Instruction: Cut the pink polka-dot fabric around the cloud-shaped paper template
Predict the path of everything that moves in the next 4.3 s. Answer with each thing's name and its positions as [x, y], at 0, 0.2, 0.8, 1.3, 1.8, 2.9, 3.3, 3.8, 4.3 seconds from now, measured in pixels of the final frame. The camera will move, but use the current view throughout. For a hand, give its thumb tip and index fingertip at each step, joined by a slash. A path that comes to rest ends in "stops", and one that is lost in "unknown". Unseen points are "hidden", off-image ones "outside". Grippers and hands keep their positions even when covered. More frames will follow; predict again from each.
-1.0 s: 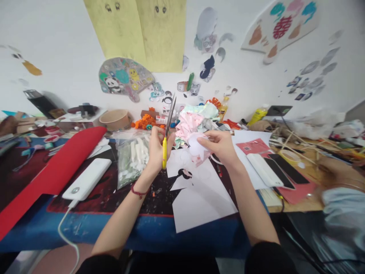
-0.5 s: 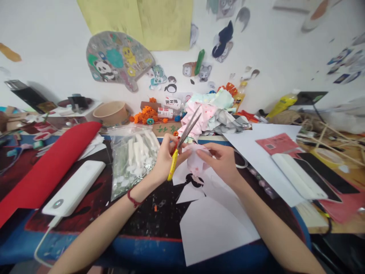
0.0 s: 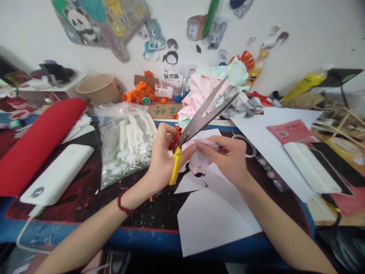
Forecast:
scissors with yellow and red handles: [182, 140] [178, 139] [179, 136] [181, 141] [185, 148] [190, 146] [192, 146] stops
pink polka-dot fabric piece with cloud paper template: [201, 155] [201, 152] [225, 149] [234, 144] [219, 150] [214, 155] stops
left hand: [198, 147]/[177, 139] [200, 146]/[176, 138] [184, 148]/[170, 134] [185, 151]/[178, 145] [193, 160]/[184, 148] [195, 158]/[181, 143] [196, 158]/[181, 144] [193, 157]/[182, 145] [197, 158]/[182, 146]
right hand: [197, 145]/[197, 147] [196, 146]/[196, 146] [223, 132]/[221, 137] [237, 124]/[232, 129] [223, 132]/[223, 140] [211, 142]/[211, 139] [214, 142]/[213, 140] stops

